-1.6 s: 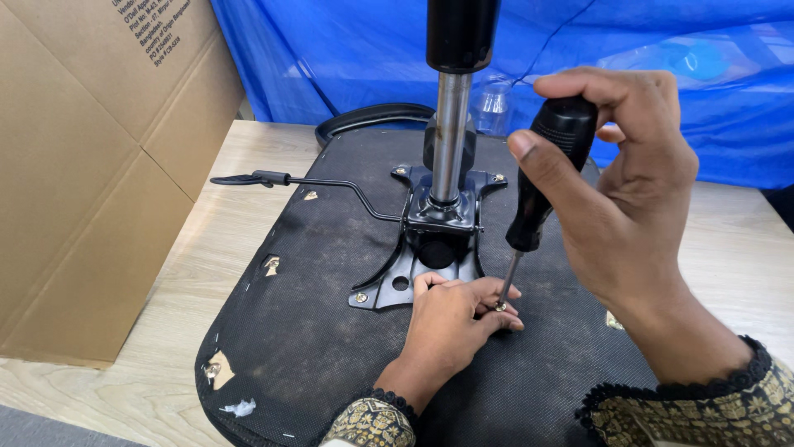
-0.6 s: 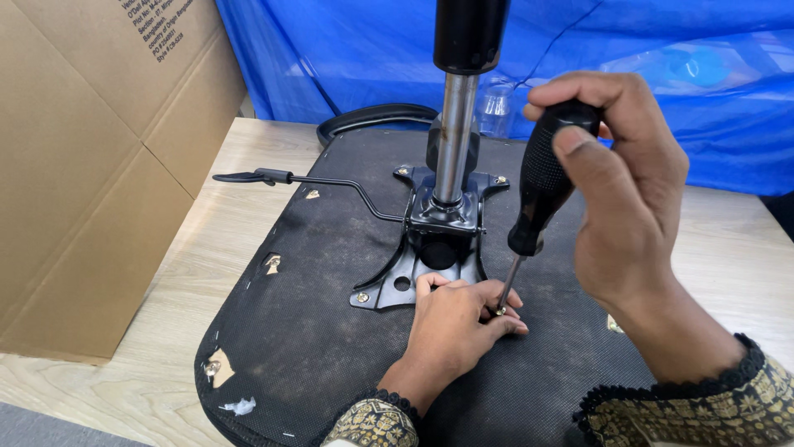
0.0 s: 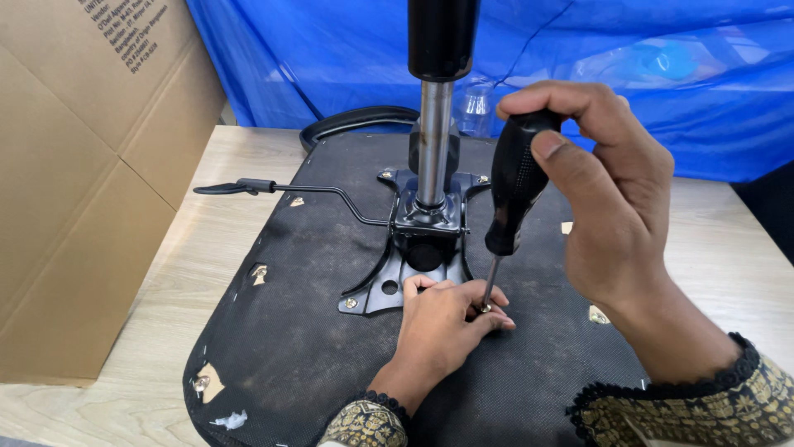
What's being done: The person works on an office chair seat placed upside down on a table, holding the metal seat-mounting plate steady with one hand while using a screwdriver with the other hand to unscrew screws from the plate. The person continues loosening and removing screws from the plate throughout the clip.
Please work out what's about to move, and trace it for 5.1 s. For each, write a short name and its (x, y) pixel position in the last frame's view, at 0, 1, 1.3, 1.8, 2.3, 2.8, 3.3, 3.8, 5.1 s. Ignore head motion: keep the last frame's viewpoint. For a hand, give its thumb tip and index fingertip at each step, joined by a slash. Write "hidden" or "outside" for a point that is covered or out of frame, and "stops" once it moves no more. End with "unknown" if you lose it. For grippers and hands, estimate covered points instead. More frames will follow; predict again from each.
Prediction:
black-handled screwdriver: (511, 207) (589, 218) (580, 222) (520, 223) (492, 210) (502, 200) (516, 206) (522, 208) (522, 210)
small brass screw: (485, 308) (470, 306) (483, 305) (484, 305) (490, 307) (498, 315) (499, 315) (504, 311) (498, 313)
right hand: (548, 143)/(519, 109) (616, 192)/(620, 137) (615, 184)/(606, 138) (566, 160)/(548, 121) (513, 149)/(502, 117) (501, 141)/(519, 89) (500, 141)/(516, 117) (559, 127)/(525, 112) (537, 145)/(531, 138)

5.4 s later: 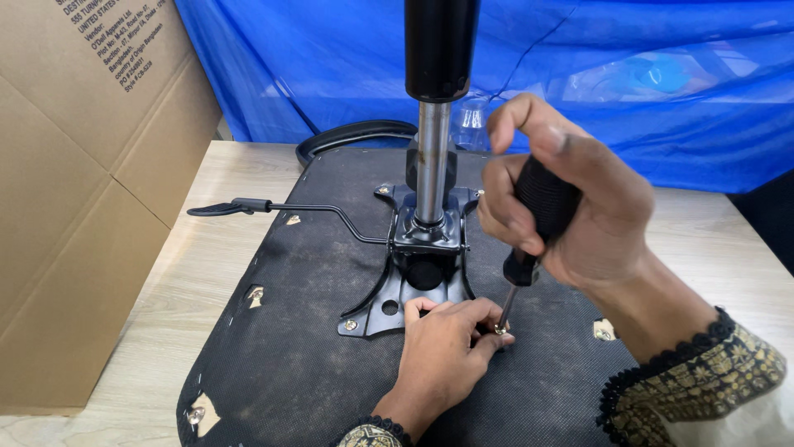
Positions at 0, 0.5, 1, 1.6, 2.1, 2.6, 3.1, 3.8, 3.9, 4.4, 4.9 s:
black-handled screwdriver: (533, 232) (527, 227) (534, 229) (527, 265) (582, 220) (573, 230) (577, 223) (564, 226) (564, 227) (562, 230) (544, 229)
left hand: (508, 337)/(499, 335) (505, 334)/(495, 329) (513, 342)/(499, 339) (497, 336)/(503, 318) (504, 336)/(506, 327) (502, 343)/(504, 336) stops
right hand: (558, 135)/(510, 157) (570, 122)/(529, 161) (545, 133)/(556, 130) (545, 175)/(517, 217) (636, 97)/(605, 165) (620, 103)/(582, 174) (624, 93)/(585, 166) (601, 99)/(565, 165) (605, 97)/(568, 170) (598, 99)/(563, 174) (570, 102)/(572, 127)

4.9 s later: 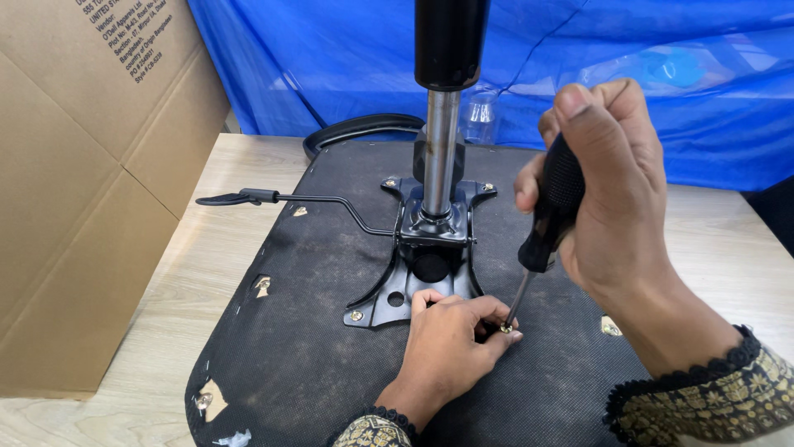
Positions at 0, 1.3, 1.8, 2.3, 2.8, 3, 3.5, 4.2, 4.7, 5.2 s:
black-handled screwdriver: (550, 220) (546, 226) (549, 228) (537, 219) (533, 232) (533, 220) (534, 232) (548, 224) (533, 232) (521, 226)
right hand: (579, 91)/(580, 118) (546, 151)/(567, 144) (584, 129)/(573, 137) (565, 119)/(546, 136) (542, 137)/(523, 147) (546, 123)/(520, 142) (557, 132)/(501, 161) (594, 103)/(542, 155) (570, 132)/(518, 182) (519, 148)/(501, 164)

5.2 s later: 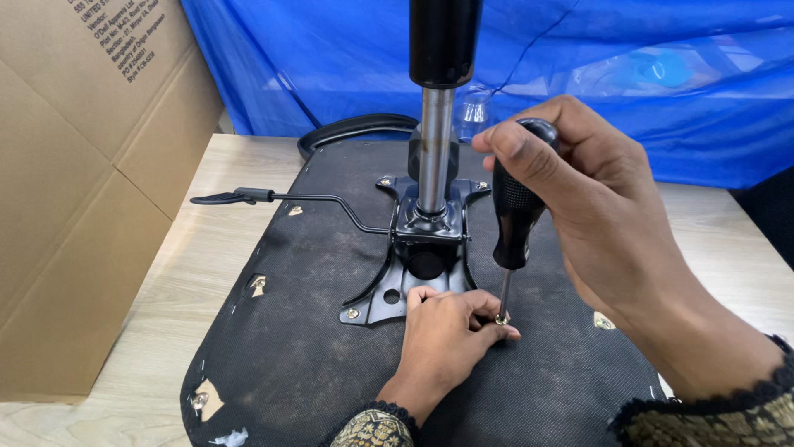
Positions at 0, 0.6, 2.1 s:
right hand: (513, 144)/(497, 160) (537, 115)/(520, 149) (558, 131)/(526, 144)

